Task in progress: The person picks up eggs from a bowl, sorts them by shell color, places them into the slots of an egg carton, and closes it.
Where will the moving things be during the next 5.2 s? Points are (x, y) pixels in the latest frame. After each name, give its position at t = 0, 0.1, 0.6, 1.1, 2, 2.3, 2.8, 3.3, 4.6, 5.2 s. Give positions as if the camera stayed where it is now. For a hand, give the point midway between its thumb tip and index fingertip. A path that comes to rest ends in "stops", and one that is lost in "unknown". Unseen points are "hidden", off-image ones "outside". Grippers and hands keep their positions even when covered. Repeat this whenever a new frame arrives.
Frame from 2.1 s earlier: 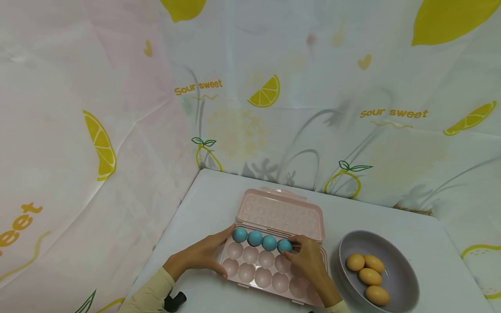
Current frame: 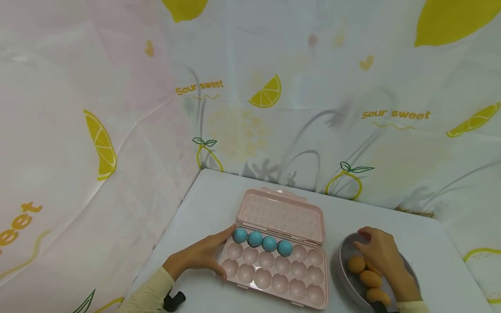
brown egg: (375, 267) (375, 267) (375, 267) (374, 265) (371, 264) (371, 263) (369, 256) (364, 243) (317, 231) (296, 233)
right hand: (353, 238) (355, 240) (364, 254) (367, 262) (369, 265) (371, 265) (368, 260) (359, 245) (312, 231) (291, 233)

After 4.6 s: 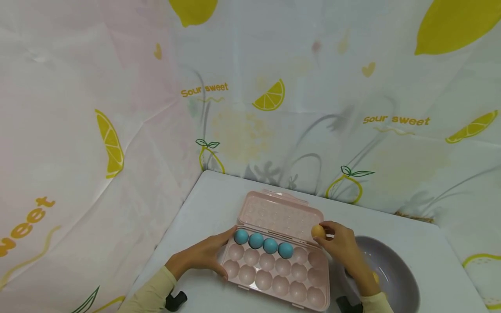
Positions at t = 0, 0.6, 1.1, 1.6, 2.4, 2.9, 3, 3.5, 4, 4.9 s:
brown egg: (319, 232) (298, 234) (281, 236) (266, 237) (247, 244) (241, 248) (241, 249) (236, 252) stops
right hand: (313, 232) (292, 234) (274, 237) (260, 237) (241, 245) (235, 250) (234, 249) (233, 252) (234, 252) (267, 240)

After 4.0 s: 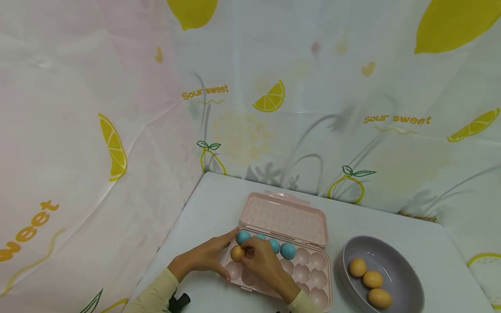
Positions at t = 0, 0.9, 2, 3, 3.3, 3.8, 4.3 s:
right hand: (236, 253) (269, 240) (333, 240) (353, 257) (355, 263) (354, 268) (351, 268)

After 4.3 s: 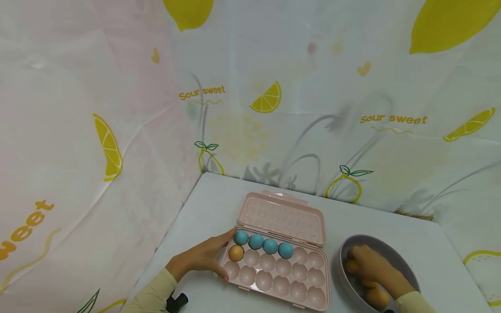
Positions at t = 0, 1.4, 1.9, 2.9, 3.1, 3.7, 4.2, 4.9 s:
brown egg: (353, 266) (352, 263) (354, 257) (338, 238) (331, 239) (307, 243) (288, 242) (276, 242)
right hand: (347, 267) (347, 266) (353, 261) (332, 240) (325, 241) (303, 245) (283, 243) (271, 245)

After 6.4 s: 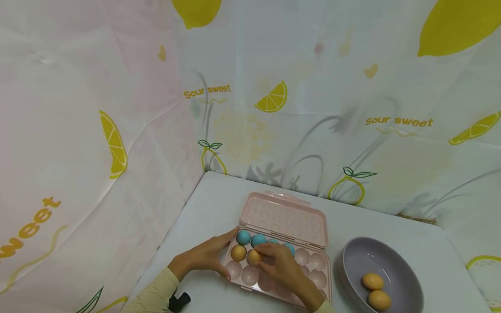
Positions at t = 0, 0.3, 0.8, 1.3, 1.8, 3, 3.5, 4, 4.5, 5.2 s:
right hand: (251, 257) (250, 259) (250, 259) (258, 254) (280, 246) (352, 255) (368, 270) (371, 277) stops

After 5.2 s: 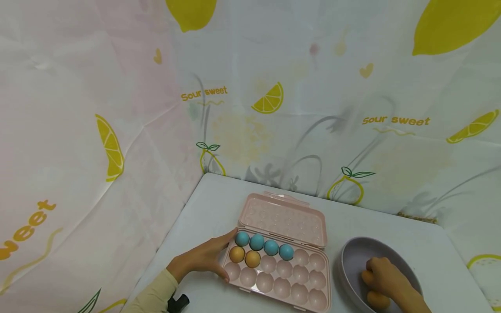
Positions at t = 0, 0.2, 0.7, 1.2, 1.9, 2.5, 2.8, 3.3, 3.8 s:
brown egg: (369, 277) (370, 277) (369, 275) (366, 265) (352, 243) (335, 239) (325, 237) (308, 238) (291, 244)
right hand: (367, 279) (367, 278) (368, 277) (365, 268) (347, 246) (330, 242) (320, 239) (303, 240) (287, 246)

